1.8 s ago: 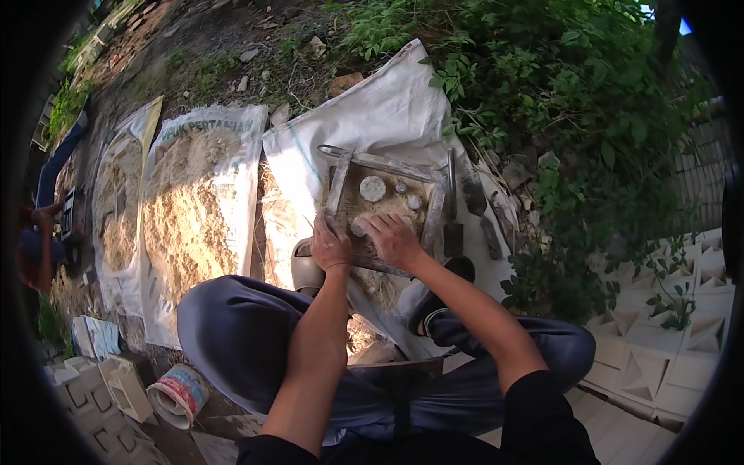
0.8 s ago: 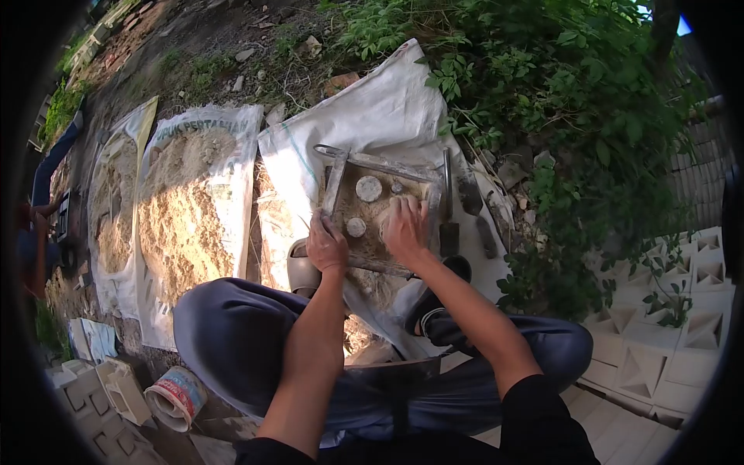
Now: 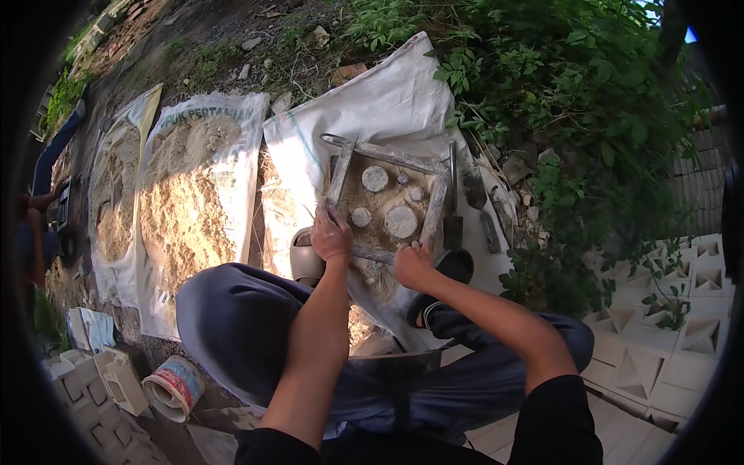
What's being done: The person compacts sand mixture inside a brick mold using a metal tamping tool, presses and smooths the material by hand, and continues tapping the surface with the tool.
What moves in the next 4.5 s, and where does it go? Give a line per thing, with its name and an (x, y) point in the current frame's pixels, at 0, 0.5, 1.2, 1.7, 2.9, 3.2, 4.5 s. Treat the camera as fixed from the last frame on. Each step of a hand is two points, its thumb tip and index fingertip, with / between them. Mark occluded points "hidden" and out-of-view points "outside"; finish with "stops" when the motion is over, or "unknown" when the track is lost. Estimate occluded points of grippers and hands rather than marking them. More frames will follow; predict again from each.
metal tamping tool: (453, 199) (453, 199) (453, 199) (453, 199) (453, 199) (453, 199) (470, 181)
left hand: (331, 209)/(323, 201) (330, 208)/(324, 200) (334, 206)/(327, 197) (332, 208)/(324, 201) (332, 207)/(324, 199) (334, 206)/(326, 200) (379, 230)/(383, 226)
right hand: (400, 263)/(405, 257) (373, 254)/(376, 254) (391, 247)/(381, 234) (373, 245)/(374, 243) (404, 222)/(411, 215) (398, 226)/(411, 217) (464, 189)/(467, 199)

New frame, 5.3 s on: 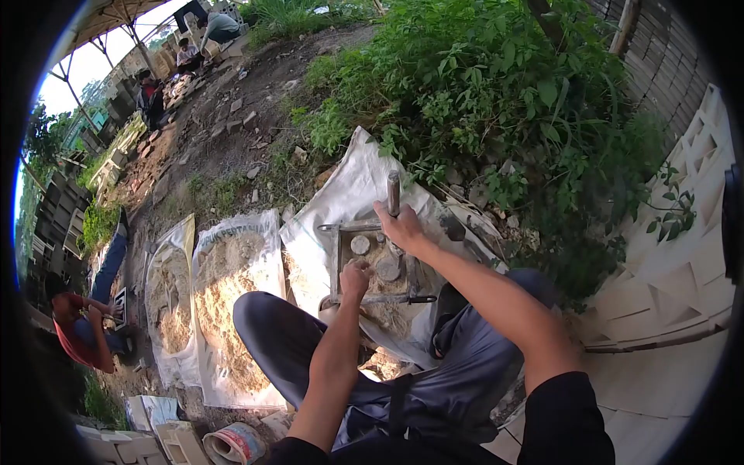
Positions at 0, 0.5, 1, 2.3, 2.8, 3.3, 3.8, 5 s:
metal tamping tool: (394, 216) (391, 235) (392, 234) (387, 240) (385, 241) stops
left hand: (372, 272)/(368, 267) (383, 267)/(379, 262) (383, 272)/(380, 269) (383, 273)/(384, 270) (382, 273)/(385, 271) (388, 273)/(387, 271) (390, 275)/(388, 273) (381, 271)/(383, 270)

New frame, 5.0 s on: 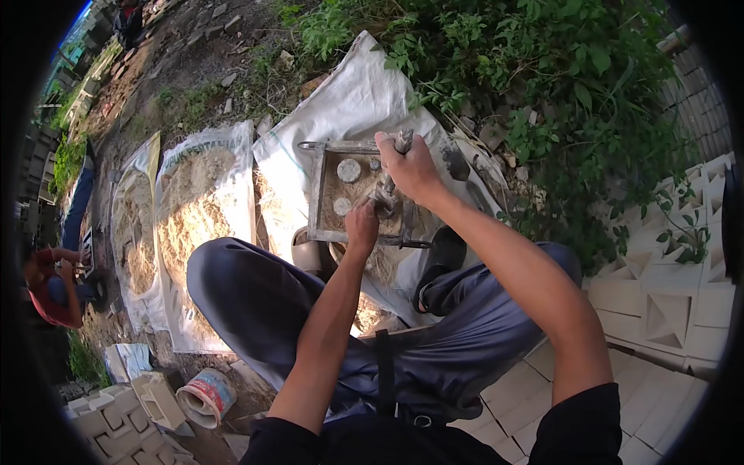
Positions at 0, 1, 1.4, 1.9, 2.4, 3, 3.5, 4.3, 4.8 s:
metal tamping tool: (389, 181) (409, 178) (397, 180) (394, 179) (390, 184) (395, 184) (400, 178) (408, 168) (422, 148)
left hand: (372, 208)/(375, 206) (378, 210)/(375, 207) (362, 209)/(360, 206) (370, 211)/(367, 205) (369, 212)/(365, 206) (371, 219)/(367, 210) (374, 217)/(369, 208) (387, 222)/(388, 207) (396, 233)/(399, 213)
right hand: (378, 136)/(388, 162) (405, 123)/(417, 150) (391, 130)/(399, 157) (392, 127)/(396, 157) (378, 141)/(385, 167) (394, 128)/(404, 156) (397, 127)/(405, 152) (399, 121)/(401, 143) (405, 104)/(406, 125)

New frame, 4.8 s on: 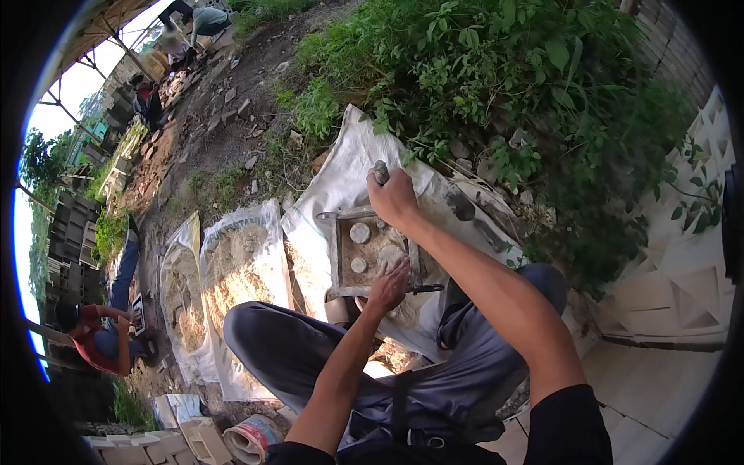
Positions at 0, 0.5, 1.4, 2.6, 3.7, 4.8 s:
metal tamping tool: (391, 209) (384, 210) (368, 243) (357, 248) (370, 262) (371, 259)
left hand: (407, 281)/(408, 262) (403, 275)/(399, 258) (380, 291)/(330, 272) (370, 294)/(324, 259) stops
right hand: (367, 177)/(375, 193) (362, 178)/(371, 196) (339, 219)/(358, 238) (377, 207)/(379, 239) (380, 225)/(383, 252) (376, 224)/(383, 251)

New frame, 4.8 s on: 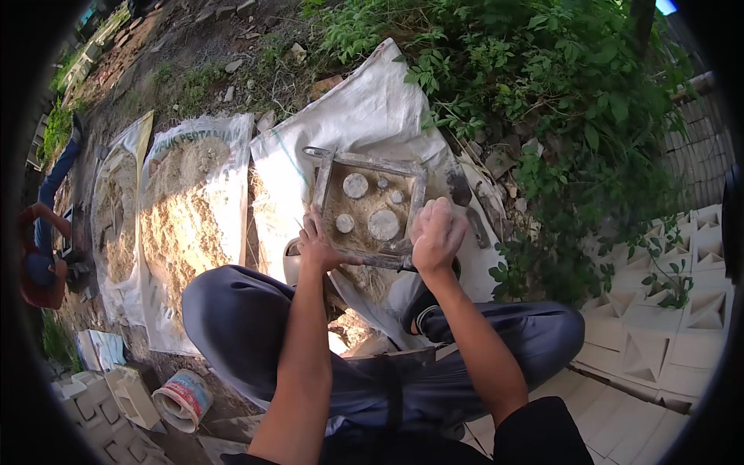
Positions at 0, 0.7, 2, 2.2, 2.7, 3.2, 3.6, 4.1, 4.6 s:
metal tamping tool: (415, 242) (413, 232) (404, 216) (385, 228) (385, 240) (370, 242) (360, 237) (350, 230) (359, 225)
left hand: (358, 265)/(310, 208) (357, 264)/(308, 208) (358, 262)/(310, 206) (355, 261)/(309, 203) (319, 225)/(314, 228) (315, 224)/(312, 227) (312, 224)/(314, 227) (311, 220)/(311, 214) (312, 228)/(311, 205)
right hand: (439, 201)/(429, 235) (433, 183)/(429, 225) (425, 180)/(414, 220) (398, 188)/(389, 218) (392, 195)/(403, 221) (368, 202)/(369, 224) (355, 210)/(358, 237) (351, 192)/(357, 222) (355, 194)/(359, 225)

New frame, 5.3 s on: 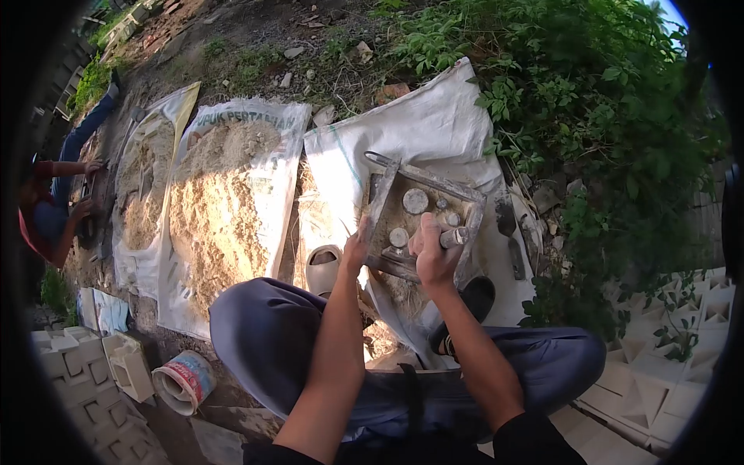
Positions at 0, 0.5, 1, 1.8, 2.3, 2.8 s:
metal tamping tool: (418, 246) (417, 242) (404, 242) (415, 244) (415, 262) (441, 260)
left hand: (365, 220)/(364, 220) (363, 218)/(366, 229) (363, 218)/(367, 230) (360, 219)/(370, 239) (362, 217)/(369, 234) (363, 224)/(367, 231)
right hand: (422, 214)/(423, 246) (434, 202)/(430, 240) (414, 209)/(411, 242) (424, 213)/(420, 245) (423, 237)/(420, 264) (445, 234)/(446, 262)

